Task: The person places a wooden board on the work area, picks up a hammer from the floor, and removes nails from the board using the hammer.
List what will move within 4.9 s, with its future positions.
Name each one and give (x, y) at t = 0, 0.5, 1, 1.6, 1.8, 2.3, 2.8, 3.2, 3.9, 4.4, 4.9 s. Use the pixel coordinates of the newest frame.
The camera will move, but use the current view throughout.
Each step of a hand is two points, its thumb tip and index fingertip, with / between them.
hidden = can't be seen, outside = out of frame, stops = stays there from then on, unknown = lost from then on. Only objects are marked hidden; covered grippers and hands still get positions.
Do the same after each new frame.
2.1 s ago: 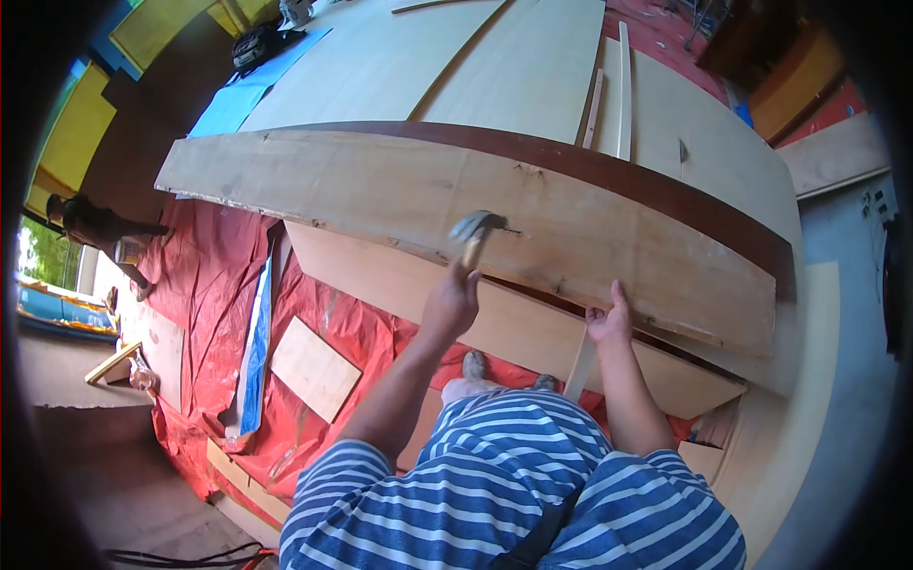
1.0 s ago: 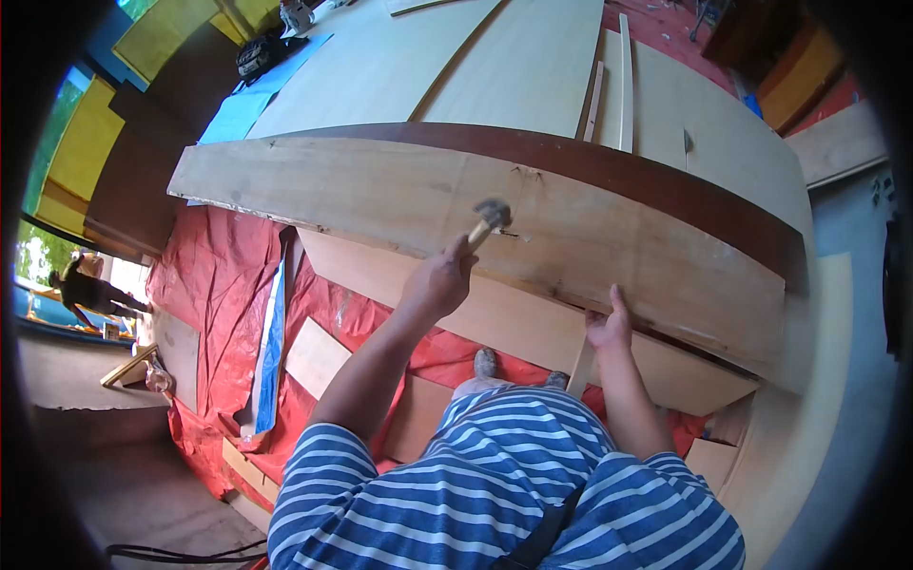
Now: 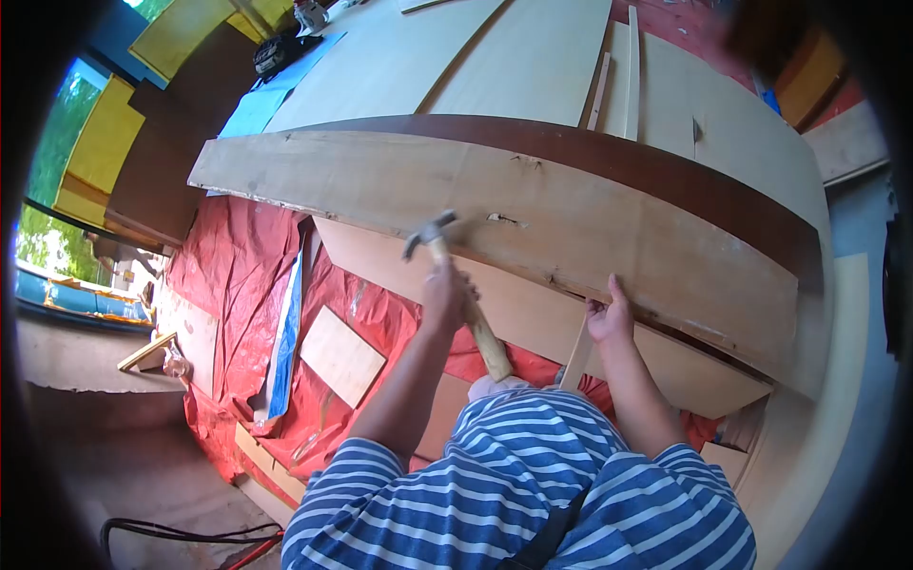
claw hammer with wooden handle: (449, 274) (443, 257) (487, 245) (486, 246) (474, 246) (476, 232) (480, 201) (475, 170) (482, 163) (501, 188) (514, 192)
long light wooden board: (499, 207) (502, 206) (504, 209) (507, 209) (509, 209) (507, 212) (506, 210) (508, 212) (509, 216) (513, 218) (526, 222)
left hand: (454, 258)/(464, 264) (454, 250)/(456, 262) (488, 260)/(476, 235) (489, 265)/(480, 240) (489, 258)/(478, 233) (485, 251)/(475, 228) (473, 204)/(481, 188) (473, 166)/(475, 164) (484, 157)/(484, 155) (507, 194)/(511, 185) (537, 199)/(547, 179)
right hand: (616, 275)/(609, 278) (616, 277)/(610, 279) (617, 276)/(612, 278) (615, 280)/(613, 278) (618, 280)/(616, 278) (615, 285)/(613, 282) (620, 283)/(613, 279) stops

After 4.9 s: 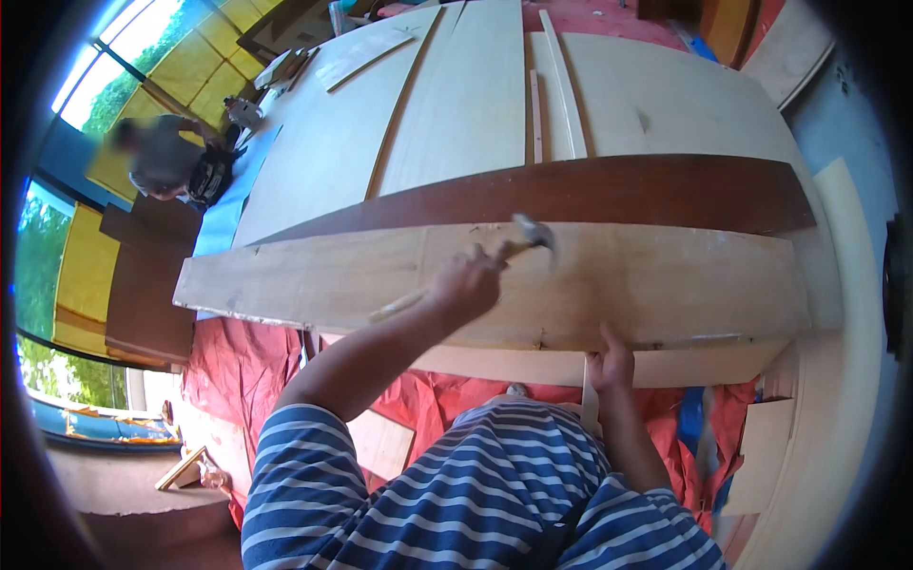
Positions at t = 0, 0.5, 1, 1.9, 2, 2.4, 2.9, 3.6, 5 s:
claw hammer with wooden handle: (475, 268) (503, 303) (493, 282) (438, 251) (422, 225) (439, 244) (429, 282) (420, 261) (454, 187)
long light wooden board: (499, 285) (493, 283) (506, 284) (483, 281) (485, 281) (486, 277) (475, 278) (477, 276) (485, 276)
left hand: (499, 269)/(504, 244) (518, 308)/(532, 279) (507, 283)/(519, 257) (436, 220)/(443, 226) (413, 200)/(423, 206) (447, 225)/(448, 236) (439, 281)/(436, 280) (429, 256)/(425, 255) (459, 195)/(454, 183)
right hand: (612, 320)/(609, 313) (605, 317)/(604, 310) (607, 314)/(604, 307) (610, 318)/(607, 310) (609, 321)/(606, 313) (605, 314)/(594, 321) (537, 258)/(556, 211) (529, 249)/(555, 227) (527, 242)/(556, 227)

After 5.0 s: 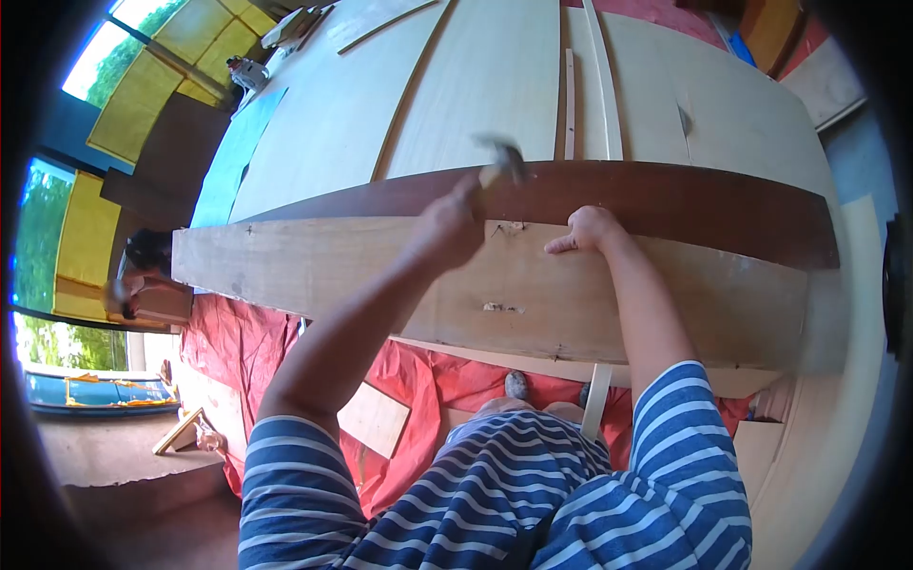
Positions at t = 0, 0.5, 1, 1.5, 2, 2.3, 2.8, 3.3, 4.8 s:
claw hammer with wooden handle: (475, 192) (459, 241) (423, 288) (434, 212) (424, 266) (413, 309) (438, 336) (444, 341) (451, 334)
long light wooden board: (499, 288) (498, 289) (499, 291) (493, 292) (490, 290) (468, 289) (477, 291) (471, 290) (483, 295)
left hand: (480, 204)/(475, 187) (471, 261)/(459, 230) (426, 286)/(425, 284) (438, 215)/(437, 212) (423, 266)/(426, 262) (428, 306)/(425, 313) (454, 333)/(447, 329) (453, 338)/(459, 338) (460, 324)/(462, 329)

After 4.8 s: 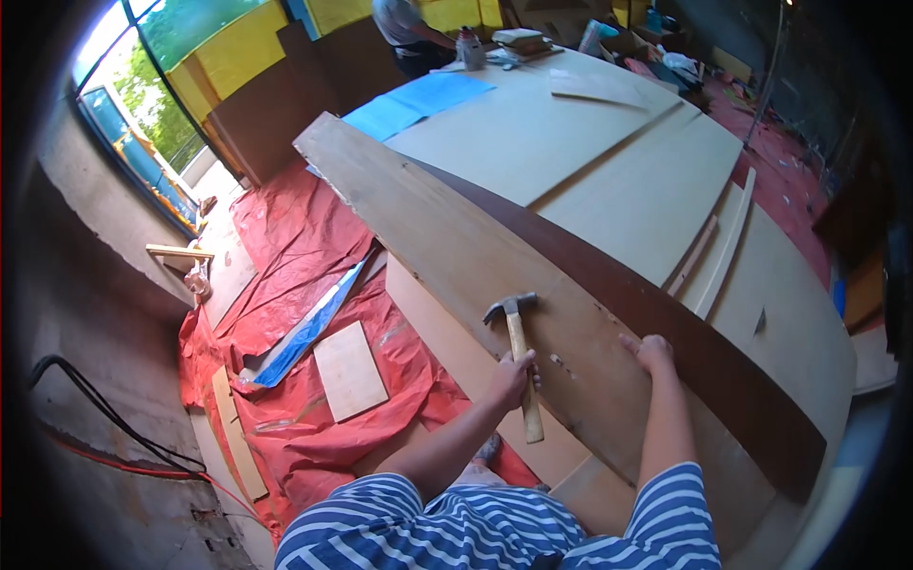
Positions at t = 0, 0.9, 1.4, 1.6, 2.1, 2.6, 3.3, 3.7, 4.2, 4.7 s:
claw hammer with wooden handle: (519, 353) (538, 354) (565, 359) (551, 351) (553, 336) (570, 335) (577, 323) (525, 367) (499, 453) (541, 492)
left hand: (533, 350)/(529, 356) (552, 346)/(547, 353) (576, 357)/(570, 364) (567, 349)/(563, 356) (568, 351)/(553, 345) (564, 358)/(559, 339) (564, 342)/(563, 325) (527, 387)/(520, 371) (498, 471)/(493, 456) (536, 511)/(544, 501)
right hand: (620, 338)/(646, 348) (618, 340)/(645, 349) (620, 337)/(645, 353) (621, 336)/(645, 355) (620, 336)/(645, 353) (620, 337)/(644, 356) (624, 332)/(649, 348) (631, 333)/(649, 348) (652, 490)/(675, 481) (578, 499)/(598, 464)

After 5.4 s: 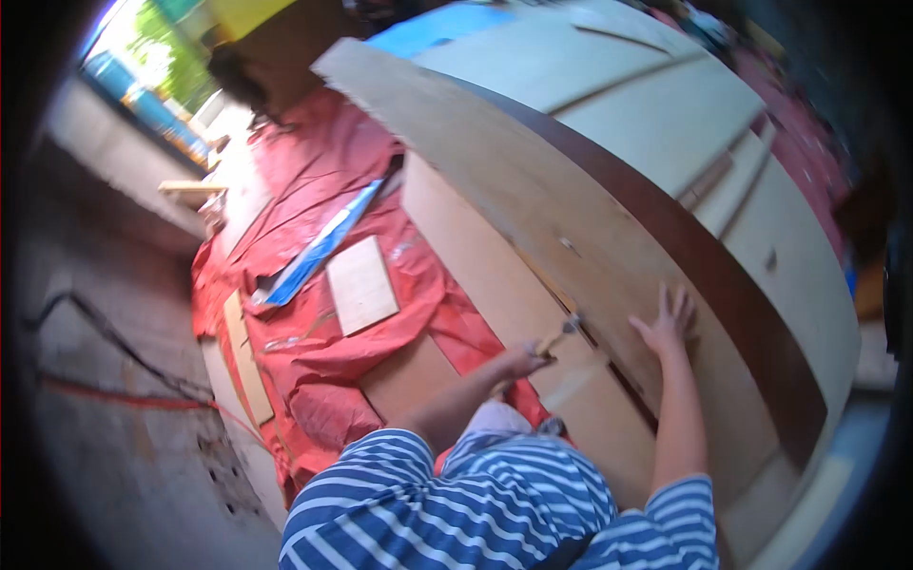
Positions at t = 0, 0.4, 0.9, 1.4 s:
left hand: (553, 361)/(545, 354) (562, 341)/(546, 351) (547, 358)/(534, 359) (554, 345)/(542, 347)

